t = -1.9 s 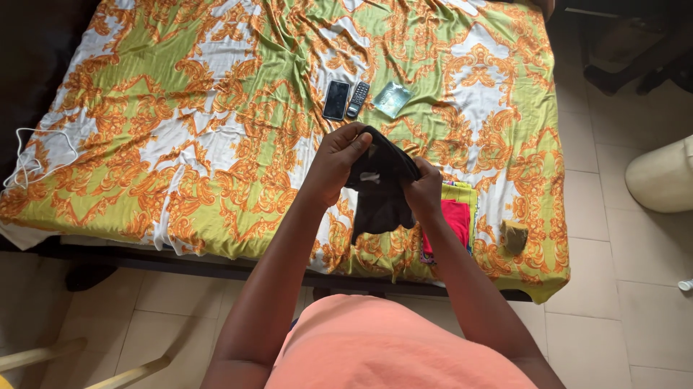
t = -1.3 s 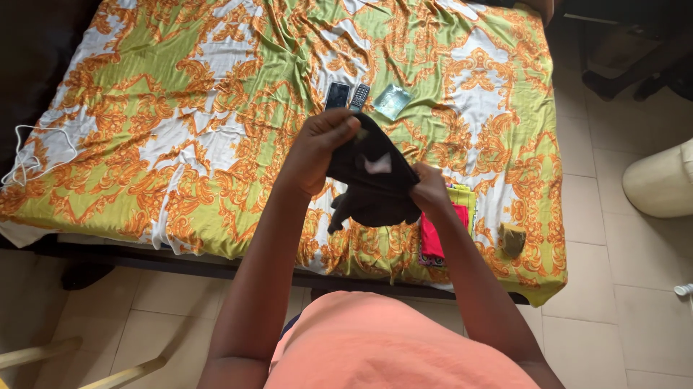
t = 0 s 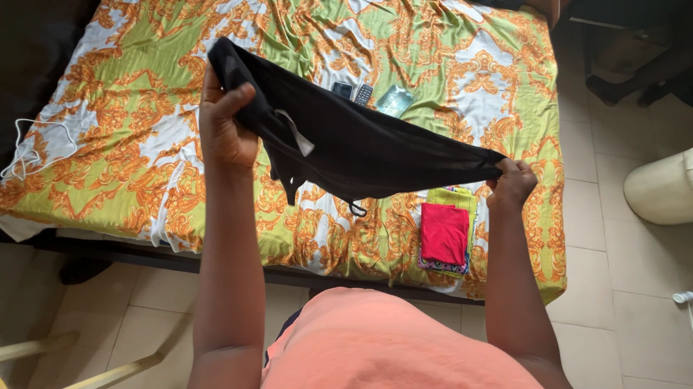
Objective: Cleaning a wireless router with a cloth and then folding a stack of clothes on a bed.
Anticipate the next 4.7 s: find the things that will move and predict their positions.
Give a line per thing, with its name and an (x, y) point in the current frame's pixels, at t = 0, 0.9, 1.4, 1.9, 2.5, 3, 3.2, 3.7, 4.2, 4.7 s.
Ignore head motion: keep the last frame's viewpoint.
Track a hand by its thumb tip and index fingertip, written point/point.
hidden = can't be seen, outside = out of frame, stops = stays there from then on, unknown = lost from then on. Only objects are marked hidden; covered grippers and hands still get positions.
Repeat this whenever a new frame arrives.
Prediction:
black camisole top: (352, 146) (359, 167) (353, 121) (360, 153) (355, 213) (355, 200) (356, 189) (360, 173) (358, 184) (357, 185)
left hand: (250, 91)/(228, 52) (204, 112)/(204, 95) (223, 59)/(218, 49) (237, 155)/(238, 164) (261, 251)/(268, 248) (265, 210)/(274, 210) (268, 191)/(275, 185) (294, 149)/(291, 142) (327, 185)/(327, 182) (360, 205)/(361, 198)
right hand: (503, 164)/(509, 163) (529, 147)/(533, 137) (514, 92)/(517, 85) (509, 176)/(505, 171) (451, 273)/(450, 268) (453, 231)/(449, 230) (455, 212)/(450, 208) (439, 172)/(441, 161) (410, 201)/(421, 200) (405, 212)/(407, 209)

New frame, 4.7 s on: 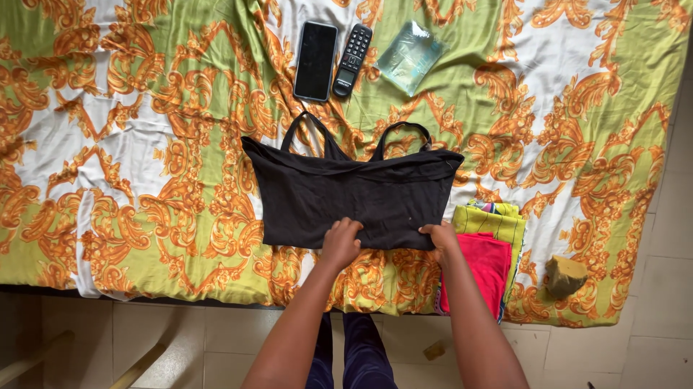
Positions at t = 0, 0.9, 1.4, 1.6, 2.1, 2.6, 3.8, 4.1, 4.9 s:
black camisole top: (353, 197) (358, 190) (361, 200) (358, 227) (352, 249) (362, 188) (319, 183) (321, 187) (308, 183)
left hand: (358, 239)/(359, 228) (260, 191)/(251, 183) (219, 180)/(194, 174) (212, 217)/(206, 212) (224, 206)/(224, 200) (280, 140)/(273, 125) (373, 166)/(365, 174) (323, 157)/(323, 168) (279, 178)/(252, 169)
right hand: (420, 229)/(422, 220) (455, 216)/(455, 198) (503, 210)/(535, 188) (502, 239)/(509, 224) (492, 231)/(490, 219) (451, 171)/(458, 157) (358, 232)/(367, 204) (305, 230)/(308, 201) (341, 207)/(354, 199)

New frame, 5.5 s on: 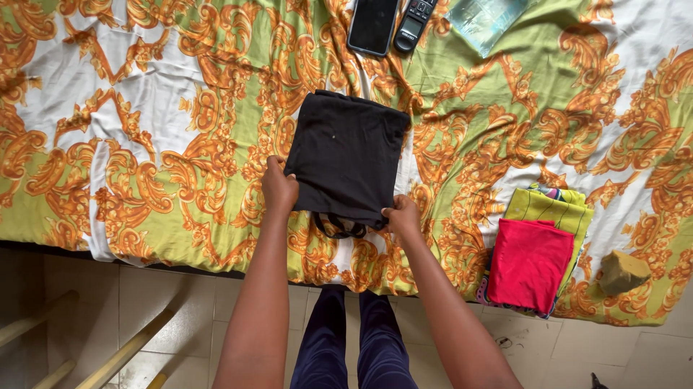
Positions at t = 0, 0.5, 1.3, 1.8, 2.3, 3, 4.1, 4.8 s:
black camisole top: (346, 158) (346, 155) (345, 160) (368, 167) (414, 139) (391, 193) (389, 181) (393, 197)
left hand: (292, 174)/(281, 161) (333, 185)/(324, 168) (316, 144)/(290, 128) (338, 160)/(325, 160) (375, 136)/(352, 88) (364, 212)/(352, 200) (354, 179)/(330, 163) (361, 168)/(370, 156)
right hand: (383, 209)/(386, 205) (375, 192)/(381, 180) (384, 171)/(385, 163) (405, 174)/(403, 153) (461, 162)/(484, 132) (432, 217)/(436, 211) (426, 192)/(428, 186) (405, 222)/(401, 191)

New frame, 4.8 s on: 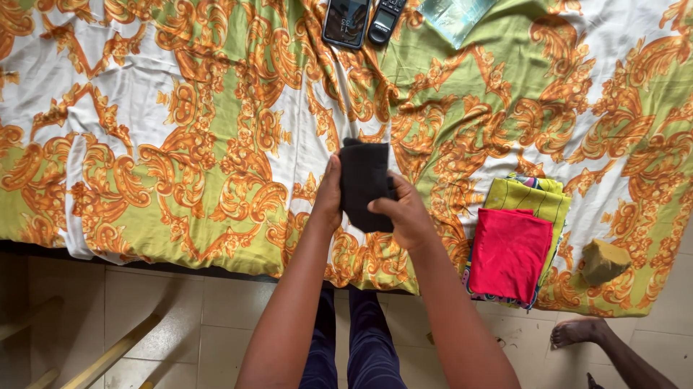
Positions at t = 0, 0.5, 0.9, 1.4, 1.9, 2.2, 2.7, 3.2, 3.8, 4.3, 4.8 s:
black camisole top: (366, 186) (359, 214) (346, 218) (297, 192) (292, 191) (294, 191) (299, 196) stops
left hand: (333, 156)/(343, 147) (343, 191)/(359, 177) (321, 194)/(349, 186) (288, 200)/(275, 172) (304, 215)/(294, 185) (322, 230)/(319, 210) (406, 276)/(408, 261) (448, 258)/(450, 244) (419, 142)/(416, 127) (400, 106)/(406, 63) (421, 86)/(405, 71)
right hand: (374, 206)/(370, 176) (374, 244)/(373, 221) (369, 231)/(373, 196) (313, 211)/(323, 198) (314, 241)/(309, 212) (333, 258)/(336, 243) (417, 284)/(418, 274) (467, 261)/(465, 252) (454, 140)/(455, 134) (449, 57)/(461, 39) (441, 41)/outside

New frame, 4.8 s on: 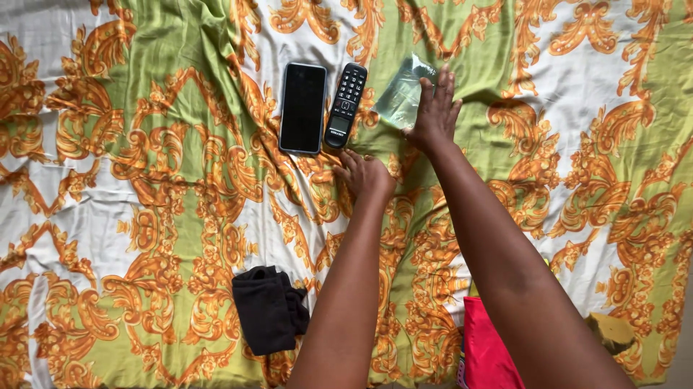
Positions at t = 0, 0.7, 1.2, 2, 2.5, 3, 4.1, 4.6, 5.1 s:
clear plastic water sachet: (407, 95) (395, 223) (422, 330) outside outside outside outside outside outside
left hand: (386, 179)/(368, 163) (395, 245)/(377, 231) (425, 387)/(406, 333) outside outside outside outside outside outside
right hand: (401, 131)/(423, 77) (398, 244)/(426, 211) (436, 386)/(458, 331) outside outside outside outside outside outside

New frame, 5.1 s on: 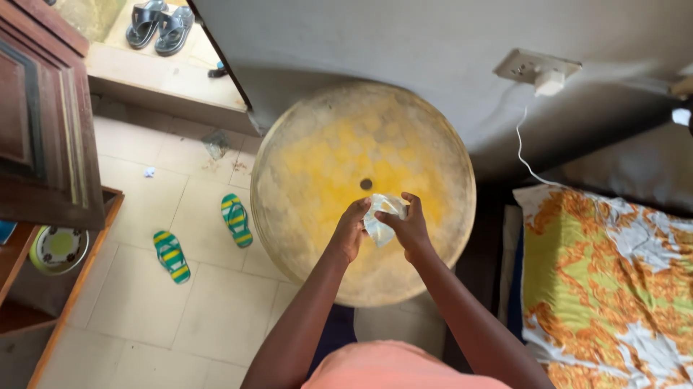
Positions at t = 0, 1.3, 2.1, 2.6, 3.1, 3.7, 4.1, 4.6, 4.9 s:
clear plastic water sachet: (383, 218) (369, 121) (377, 123) (377, 123) (377, 123) (377, 123) (377, 123) (377, 123) hidden
left hand: (366, 200)/(373, 200) (362, 140)/(346, 136) (388, 198)/(392, 201) (440, 279)/(439, 282) (474, 331)/(469, 334) outside outside outside outside
right hand: (379, 213)/(402, 194) (367, 143)/(378, 110) (391, 205)/(393, 196) (443, 285)/(446, 280) (474, 342)/(486, 341) outside outside outside outside

